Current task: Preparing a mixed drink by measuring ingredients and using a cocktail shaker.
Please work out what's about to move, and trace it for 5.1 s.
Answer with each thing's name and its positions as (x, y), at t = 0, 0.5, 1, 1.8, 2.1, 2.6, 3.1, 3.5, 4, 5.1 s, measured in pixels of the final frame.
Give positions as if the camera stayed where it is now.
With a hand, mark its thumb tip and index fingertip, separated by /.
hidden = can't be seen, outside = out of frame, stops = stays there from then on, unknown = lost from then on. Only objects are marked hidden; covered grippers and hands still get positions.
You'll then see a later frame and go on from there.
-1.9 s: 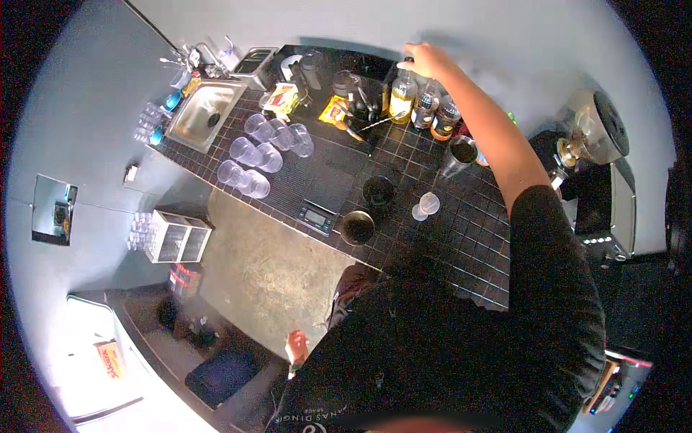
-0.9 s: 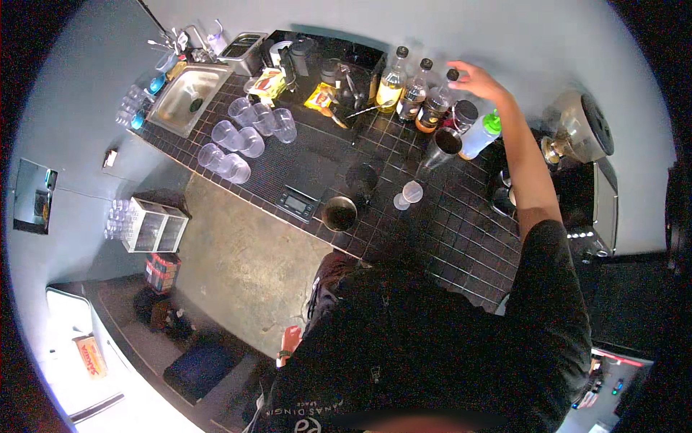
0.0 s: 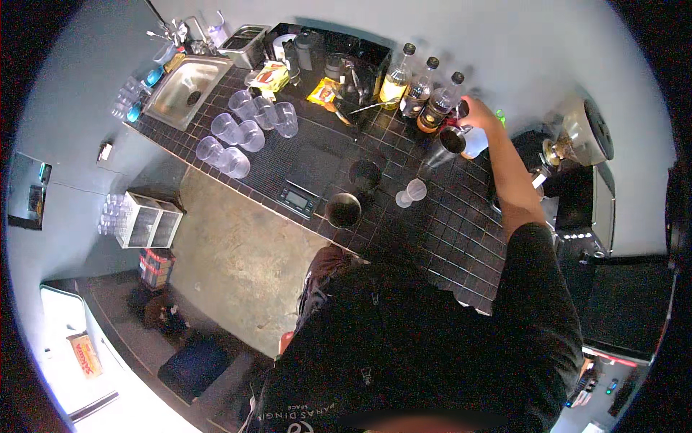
clear jar of red syrup with black lid: (457, 113) (497, 88) (529, 166) (479, 209) (477, 208) (454, 220) (460, 234) (471, 244) (434, 240) (416, 240)
small steel shaker tin: (344, 210) (344, 210) (344, 210) (344, 210) (344, 210) (344, 210) (342, 212) (317, 198) (262, 172) (239, 169)
large steel shaker tin: (446, 147) (446, 147) (446, 147) (446, 147) (446, 147) (446, 147) (446, 147) (446, 147) (446, 147) (489, 128)
left hand: (293, 331)/(294, 334) (288, 316)/(288, 314) (298, 310)/(298, 310) (298, 308)/(296, 304) (301, 309)/(300, 305) (291, 274)/(288, 269) (356, 231)/(330, 193) (336, 213)/(304, 181) (286, 184)/(251, 155) (269, 195)/(242, 151)
right hand: (460, 123)/(462, 97) (502, 88)/(508, 58) (536, 146)/(577, 118) (479, 205)/(530, 154) (476, 201)/(527, 148) (455, 226)/(511, 165) (461, 245)/(508, 200) (461, 251)/(493, 226) (430, 245)/(461, 232) (507, 131)/(554, 135)

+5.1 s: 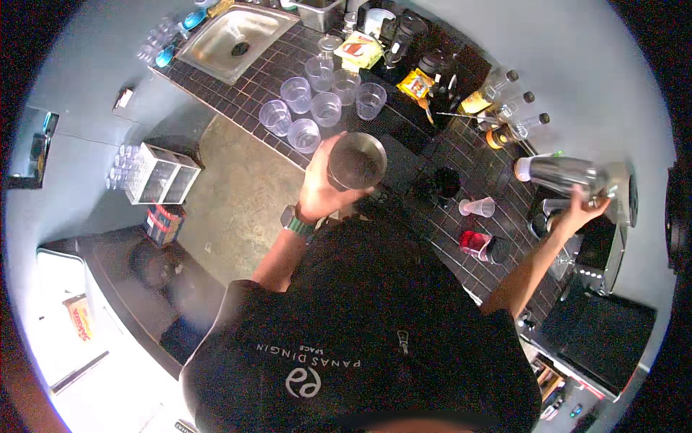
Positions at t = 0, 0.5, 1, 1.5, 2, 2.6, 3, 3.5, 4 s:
small steel shaker tin: (356, 163) (381, 158) (397, 245) (467, 339) (472, 359) (486, 365) (505, 393) (475, 391) (416, 320)
large steel shaker tin: (564, 175) (475, 226) (524, 181) (534, 269) (512, 294) (509, 283) (539, 327) (522, 380) (477, 301)
left hand: (367, 190)/(346, 136) (379, 179)/(350, 124) (388, 209)/(362, 149) (428, 251)/(412, 199) (453, 266)/(438, 213) (454, 261)/(444, 216) (472, 281)/(465, 228) (470, 292)/(474, 246) (436, 265)/(427, 202)
right hand: (576, 182)/(604, 194) (507, 254)/(454, 191) (500, 231)/(545, 195) (535, 241)/(581, 174) (510, 270)/(552, 207) (498, 271)/(543, 209) (508, 316)/(578, 241) (513, 348)/(595, 278) (475, 288)/(539, 195)

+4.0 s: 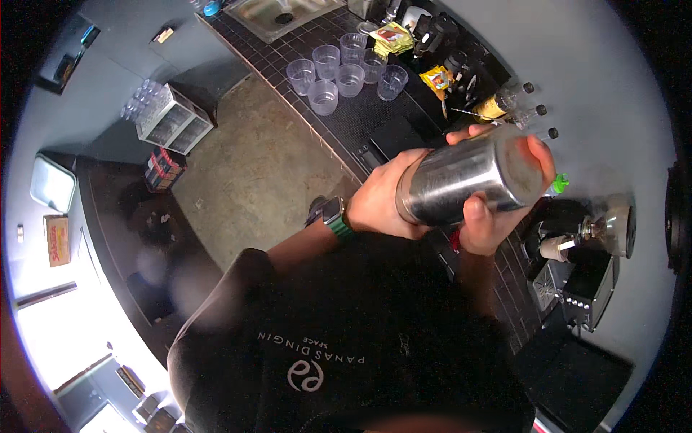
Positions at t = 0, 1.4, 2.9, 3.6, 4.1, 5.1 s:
small steel shaker tin: (403, 195) (357, 108) (361, 112) (333, 93) (343, 137) (312, 236)
large steel shaker tin: (476, 176) (363, 84) (381, 96) (419, 61) (416, 122) (423, 209)
left hand: (426, 226)/(428, 151) (376, 124)/(373, 92) (373, 133)/(366, 87) (363, 133)/(374, 38) (353, 169)/(366, 88) (251, 274)/(252, 275)
right hand: (470, 202)/(536, 128) (357, 94)/(363, 71) (357, 106)/(384, 83) (397, 62)/(399, 29) (394, 155)/(395, 127) (428, 251)/(413, 185)

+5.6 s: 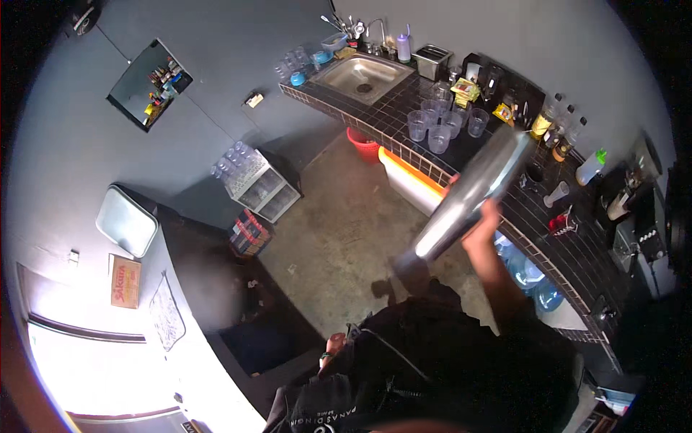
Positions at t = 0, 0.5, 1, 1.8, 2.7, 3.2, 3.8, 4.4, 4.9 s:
small steel shaker tin: (427, 247) (505, 166) (466, 206) (493, 193) (498, 142) (485, 119) (469, 143) (474, 146) (510, 161)
large steel shaker tin: (489, 173) (560, 176) (508, 161) (499, 132) (536, 116) (511, 97) (482, 131) (499, 124) (550, 151)
left hand: (348, 321)/(349, 323) (336, 337)/(333, 334) (348, 321)/(349, 321) (383, 312)/(384, 307) (391, 320)/(393, 317) (387, 315)/(390, 313) (359, 283)/(361, 284) (347, 266)/(348, 268) (367, 307)/(372, 306)
right hand: (512, 195)/(485, 166) (570, 186)/(544, 150) (516, 173)/(489, 163) (514, 143)/(483, 139) (536, 128)/(519, 118) (490, 114)/(501, 101) (465, 142)/(485, 130) (478, 140)/(497, 128) (559, 154)/(539, 141)

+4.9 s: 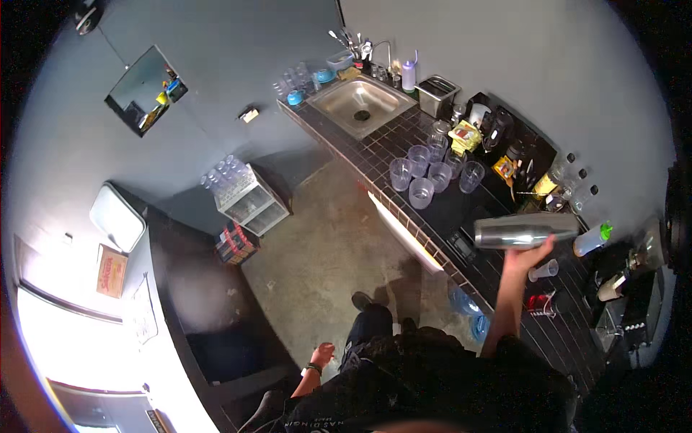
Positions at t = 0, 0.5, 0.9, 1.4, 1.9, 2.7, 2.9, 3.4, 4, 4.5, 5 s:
small steel shaker tin: (492, 234) (408, 315) (422, 337) (516, 261) (404, 322) (453, 201) (442, 208) (448, 218) (392, 257) (439, 213) (351, 211)
large steel shaker tin: (543, 229) (435, 271) (506, 259) (561, 285) (430, 243) (472, 184) (448, 176) (458, 186) (439, 206) (494, 217) (405, 149)
left hand: (326, 345)/(332, 344) (317, 372)/(316, 369) (312, 373)/(313, 373) (320, 375)/(321, 372) (322, 362)/(324, 359) (346, 367)/(342, 363) unknown
right hand: (551, 236)/(532, 215) (452, 271)/(433, 266) (539, 341)/(514, 238) (549, 270)/(531, 234) (508, 221)/(486, 207) (443, 197)/(464, 178) (442, 200)/(462, 179) (445, 206)/(466, 188) (458, 218)/(433, 208) (492, 222)/(471, 200) (434, 187)/(398, 163)

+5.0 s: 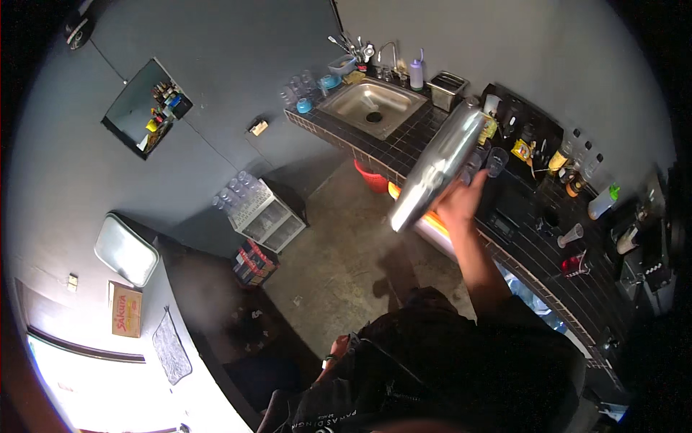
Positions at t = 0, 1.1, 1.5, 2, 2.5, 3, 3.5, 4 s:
small steel shaker tin: (410, 209) (436, 283) (461, 265) (318, 282) (327, 279) (531, 274) (527, 208) (497, 178)
large steel shaker tin: (453, 144) (462, 218) (487, 201) (272, 293) (355, 250) (529, 216) (559, 173) (530, 152)
left hand: (347, 335)/(347, 333) (357, 341)/(359, 347) (350, 310)/(355, 306) (278, 297)/(283, 269) (335, 268)/(333, 245) (522, 249)/(503, 230) (412, 384)/(406, 379) (368, 356)/(370, 356)
right hand: (483, 175)/(448, 158) (508, 216)/(490, 208) (495, 211)/(474, 210) (497, 273)/(488, 257) (559, 238)/(551, 235) (545, 218)/(521, 214) (563, 175)/(544, 165) (514, 155)/(532, 148)

